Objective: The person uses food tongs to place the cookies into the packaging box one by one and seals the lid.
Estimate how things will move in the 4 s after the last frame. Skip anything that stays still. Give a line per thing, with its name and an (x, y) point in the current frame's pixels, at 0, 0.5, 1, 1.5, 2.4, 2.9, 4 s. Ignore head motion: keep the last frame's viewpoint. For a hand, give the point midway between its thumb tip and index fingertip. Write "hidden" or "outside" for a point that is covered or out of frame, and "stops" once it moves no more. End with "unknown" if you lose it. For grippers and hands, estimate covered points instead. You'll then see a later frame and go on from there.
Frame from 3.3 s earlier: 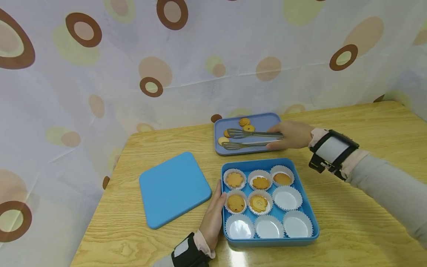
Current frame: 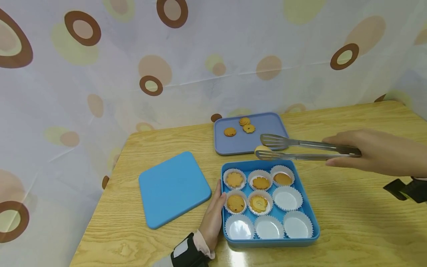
metal food tongs: hidden (330, 173) (340, 189) (335, 192) (328, 190) (305, 165) (264, 134)
pale plain round cookie: hidden (279, 175) (286, 193) (285, 196) (286, 200) stops

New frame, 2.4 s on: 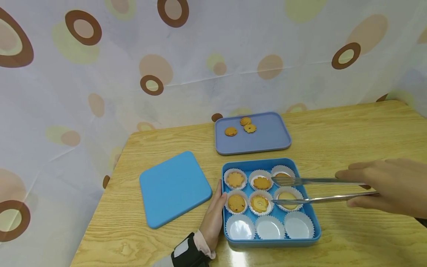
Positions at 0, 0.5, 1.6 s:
metal food tongs: (329, 190) (306, 165) (265, 134)
right hand: (340, 190) (320, 165) (277, 137)

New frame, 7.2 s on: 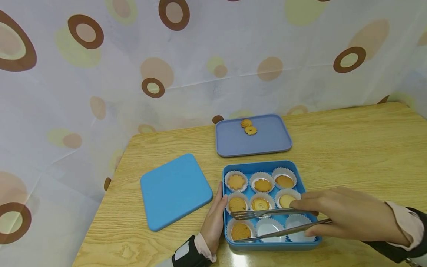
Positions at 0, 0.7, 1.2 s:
metal food tongs: (284, 222) (286, 209) (289, 174)
right hand: (297, 217) (303, 204) (305, 175)

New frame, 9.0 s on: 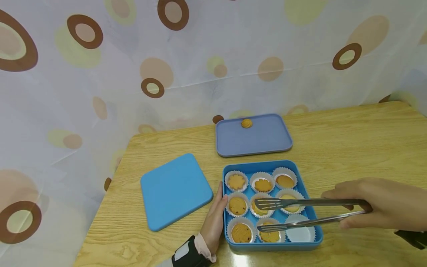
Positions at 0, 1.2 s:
metal food tongs: (314, 212) (286, 142)
right hand: (331, 206) (300, 147)

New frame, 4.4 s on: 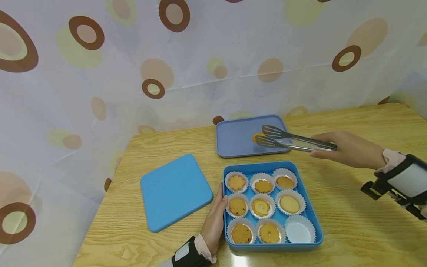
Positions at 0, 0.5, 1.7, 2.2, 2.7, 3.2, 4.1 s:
metal food tongs: hidden (323, 162) (356, 214) (355, 215) (354, 215) (352, 216) (339, 141)
golden swirl cookie: hidden (269, 161) (295, 223) (297, 226) (298, 229) (300, 232) (300, 232)

